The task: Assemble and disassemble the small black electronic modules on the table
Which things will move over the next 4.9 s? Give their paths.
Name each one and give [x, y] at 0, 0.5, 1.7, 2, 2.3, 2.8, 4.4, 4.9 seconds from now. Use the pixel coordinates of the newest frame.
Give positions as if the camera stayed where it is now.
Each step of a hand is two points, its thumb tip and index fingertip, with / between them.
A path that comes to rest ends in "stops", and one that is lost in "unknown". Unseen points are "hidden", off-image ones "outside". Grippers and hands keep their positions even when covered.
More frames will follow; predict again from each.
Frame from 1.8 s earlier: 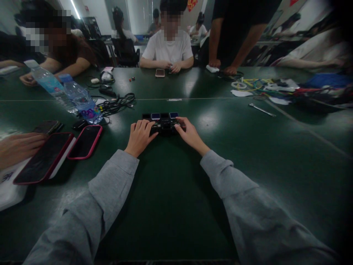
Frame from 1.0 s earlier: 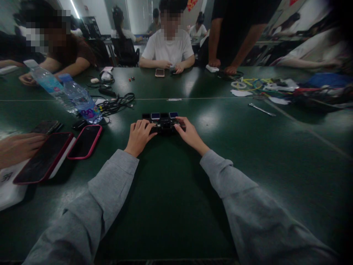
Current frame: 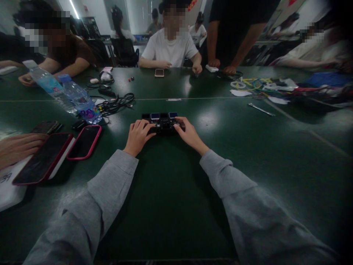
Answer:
circuit board module with small screen: [173, 121] [173, 121] [173, 121] [173, 121] [173, 121] [173, 121] hidden outside
left hand: [154, 133]/[154, 125] [153, 133]/[154, 124] [154, 133]/[154, 125] [155, 134]/[155, 125] [157, 133]/[155, 126] [152, 127]/[152, 124] [148, 125]/[149, 125] [145, 124]/[147, 124]

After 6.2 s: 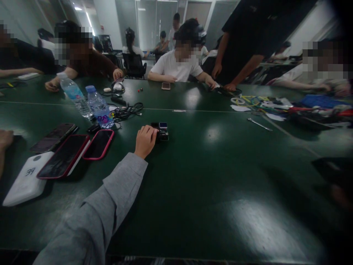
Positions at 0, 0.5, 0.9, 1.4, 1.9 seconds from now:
left hand: [156, 131]/[157, 131] [155, 131]/[157, 131] [154, 131]/[157, 131] [148, 130]/[149, 129] [151, 130]/[150, 127]

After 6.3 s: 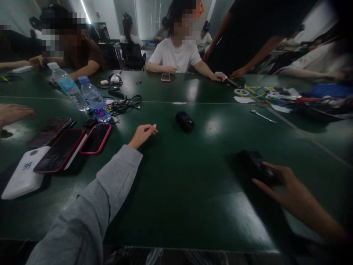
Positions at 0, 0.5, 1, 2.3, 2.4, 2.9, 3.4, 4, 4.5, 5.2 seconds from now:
black plastic module cover: [258, 168] [164, 135] [162, 132] stops
left hand: [155, 126]/[156, 132] [156, 127]/[156, 123] [156, 126]/[155, 124] [156, 126]/[155, 124] [156, 126]/[155, 124] [156, 126]/[156, 124] [159, 127]/[157, 125] [158, 128]/[157, 125] [158, 127]/[156, 118] [161, 132]/[155, 118]
right hand: [244, 178]/[248, 158] [164, 148]/[166, 129] [167, 147]/[167, 136] [169, 145]/[166, 140] [169, 145]/[166, 140] [169, 145]/[165, 140] [169, 146]/[165, 141] [169, 146]/[165, 141] [168, 145]/[166, 141] [165, 148]/[164, 137]

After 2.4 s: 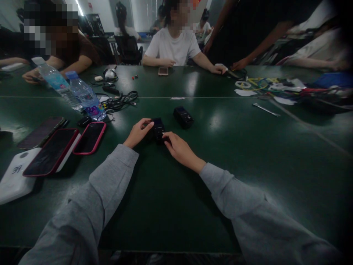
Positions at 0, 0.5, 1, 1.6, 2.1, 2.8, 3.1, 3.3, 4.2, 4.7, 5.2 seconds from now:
black plastic module cover: [183, 117] [183, 117] [183, 117] [183, 117] [183, 117] [183, 117] [183, 117] [183, 118] [183, 121] [182, 122] [176, 126]
left hand: [153, 123]/[152, 121] [153, 123]/[153, 121] [156, 124]/[155, 121] [155, 125]/[154, 122] [155, 124]/[153, 114] [158, 129]/[152, 114] stops
right hand: [167, 143]/[163, 138] [166, 143]/[163, 138] [167, 143]/[163, 138] [167, 144]/[163, 138] [166, 142]/[163, 138] [162, 146]/[161, 134] [176, 132]/[177, 120] [185, 127]/[187, 115] [181, 128]/[187, 123] [180, 130]/[183, 117] [175, 136]/[177, 121]

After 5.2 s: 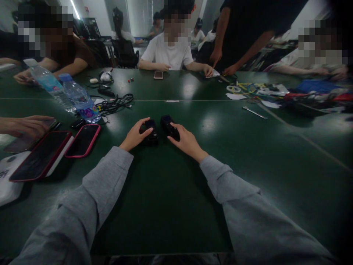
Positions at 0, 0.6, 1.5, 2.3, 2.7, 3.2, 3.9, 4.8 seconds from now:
black plastic module cover: [170, 128] [170, 128] [170, 128] [170, 128] [170, 128] [170, 128] [171, 127] [180, 120]
left hand: [151, 129]/[149, 118] [151, 129]/[149, 118] [151, 129]/[149, 118] [151, 129]/[149, 119] [151, 128]/[147, 118] [147, 125]/[143, 115] [155, 140]/[150, 118] [155, 140]/[149, 119]
right hand: [169, 138]/[171, 123] [169, 138]/[171, 123] [169, 138]/[171, 123] [169, 138]/[172, 123] [169, 138]/[171, 123] [170, 138]/[172, 123] [170, 137]/[172, 123] [179, 128]/[185, 114]

